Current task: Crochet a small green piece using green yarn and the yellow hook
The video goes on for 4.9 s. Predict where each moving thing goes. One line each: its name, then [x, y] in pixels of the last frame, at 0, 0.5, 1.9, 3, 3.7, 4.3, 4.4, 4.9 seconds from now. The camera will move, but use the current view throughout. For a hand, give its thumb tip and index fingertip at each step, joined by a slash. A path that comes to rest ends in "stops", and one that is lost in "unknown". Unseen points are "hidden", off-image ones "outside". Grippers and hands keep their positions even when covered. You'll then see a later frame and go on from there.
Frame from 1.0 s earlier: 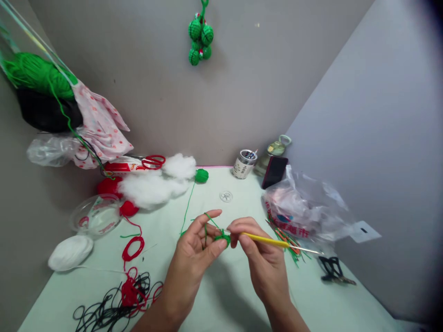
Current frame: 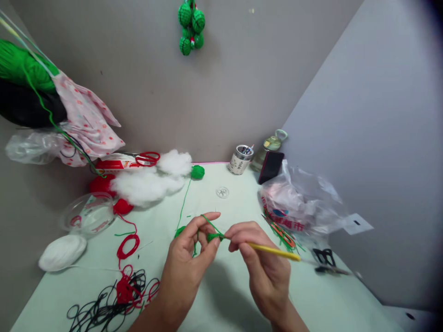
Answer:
yellow crochet hook: [274, 251] [274, 228] [242, 294] [263, 237] [241, 286] [244, 280] [268, 252] [267, 226]
small green crochet piece: [215, 238] [221, 241] [226, 240] [221, 240] stops
right hand: [241, 242]/[229, 248] [249, 227]/[239, 233] [231, 248]/[215, 243] [237, 232]/[229, 234] [228, 250]/[215, 243] [230, 242]/[218, 238] [240, 238]/[228, 235] [247, 224]/[237, 231]

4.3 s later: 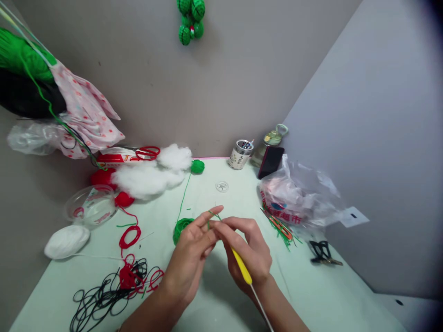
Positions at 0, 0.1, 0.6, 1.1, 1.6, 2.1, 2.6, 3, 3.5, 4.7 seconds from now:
yellow crochet hook: [241, 265] [265, 239] [264, 215] [239, 269] [246, 259] [267, 220] [247, 265] [263, 229] [269, 226] [269, 228]
small green crochet piece: [218, 228] [218, 228] [221, 228] [222, 229] [223, 229] [224, 229] [218, 231] [225, 234] [225, 234] [228, 237]
left hand: [224, 221]/[223, 207] [222, 219]/[224, 209] [223, 221]/[223, 208] [225, 225]/[219, 206] [227, 224]/[223, 208] [226, 226]/[228, 212] [226, 230]/[220, 208] [230, 227]/[227, 209] [229, 227]/[227, 210] [232, 231]/[229, 212]
right hand: [228, 231]/[216, 226] [238, 227]/[227, 224] [245, 213]/[235, 220] [229, 236]/[216, 230] [228, 230]/[216, 226] [241, 218]/[232, 222] [230, 238]/[218, 234] [240, 224]/[229, 228] [244, 222]/[234, 227] [248, 224]/[238, 229]

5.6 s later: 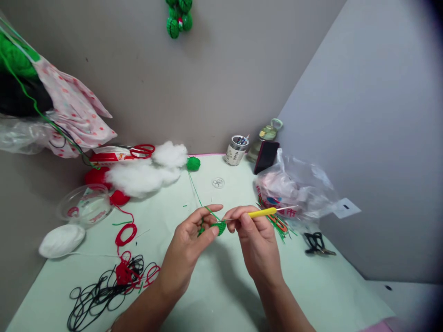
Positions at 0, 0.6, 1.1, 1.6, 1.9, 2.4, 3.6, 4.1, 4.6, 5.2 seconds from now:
yellow crochet hook: [260, 213] [274, 232] [255, 247] [261, 212] [264, 229] [264, 225] [262, 212] [247, 279] [251, 259] [263, 215]
small green crochet piece: [219, 228] [219, 226] [220, 231] [221, 228] [217, 228] [223, 232] [223, 230] [227, 231] [225, 230] [223, 229]
left hand: [219, 223]/[221, 208] [222, 221]/[223, 207] [221, 220]/[224, 210] [221, 224]/[223, 210] [221, 225]/[220, 211] [224, 224]/[225, 209] [223, 225]/[222, 205] [228, 228]/[224, 206] [226, 224]/[220, 203] [225, 225]/[226, 211]
right hand: [243, 212]/[234, 219] [241, 224]/[230, 225] [231, 226]/[220, 223] [244, 212]/[233, 219] [237, 225]/[225, 229] [240, 220]/[230, 225] [249, 212]/[237, 220] [233, 238]/[220, 232] [227, 232]/[217, 226] [243, 214]/[234, 220]

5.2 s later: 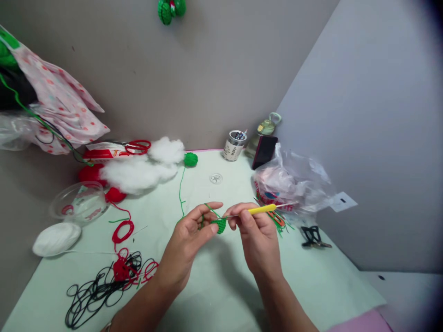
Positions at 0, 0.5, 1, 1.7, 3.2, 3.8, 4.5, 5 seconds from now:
yellow crochet hook: [260, 209] [235, 264] [258, 230] [260, 209] [259, 210] [276, 228] [263, 221] [259, 208]
right hand: [239, 209]/[230, 215] [222, 234]/[208, 227] [226, 224]/[216, 222] [243, 209]/[232, 217] [240, 211]/[230, 218] [242, 220]/[229, 222] [238, 216]/[227, 220] [245, 207]/[236, 217]

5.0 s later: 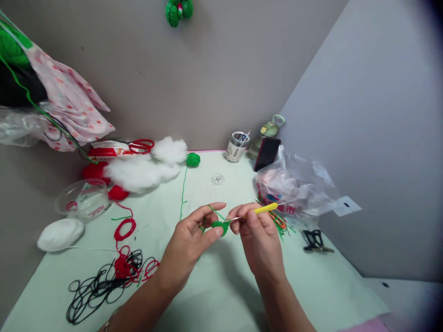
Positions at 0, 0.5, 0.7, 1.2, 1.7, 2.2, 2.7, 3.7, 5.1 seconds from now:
yellow crochet hook: [262, 209] [270, 214] [252, 205] [249, 205] [253, 211] [260, 217] [258, 221] [259, 215] [264, 221]
small green crochet piece: [221, 227] [222, 231] [226, 231] [223, 225] [216, 225] [221, 231] [216, 242] [226, 226] [221, 227]
left hand: [226, 226]/[225, 207] [224, 223]/[225, 205] [224, 219]/[228, 204] [229, 228]/[223, 199] [225, 224]/[222, 200] [221, 228]/[228, 205] [227, 228]/[230, 219] [227, 228]/[226, 207] [223, 220]/[223, 213]
right hand: [248, 208]/[239, 217] [248, 215]/[238, 222] [244, 203]/[237, 213] [242, 203]/[234, 210] [239, 208]/[230, 215] [238, 214]/[227, 218] [237, 221]/[224, 227] [242, 210]/[229, 215] [242, 214]/[232, 214]

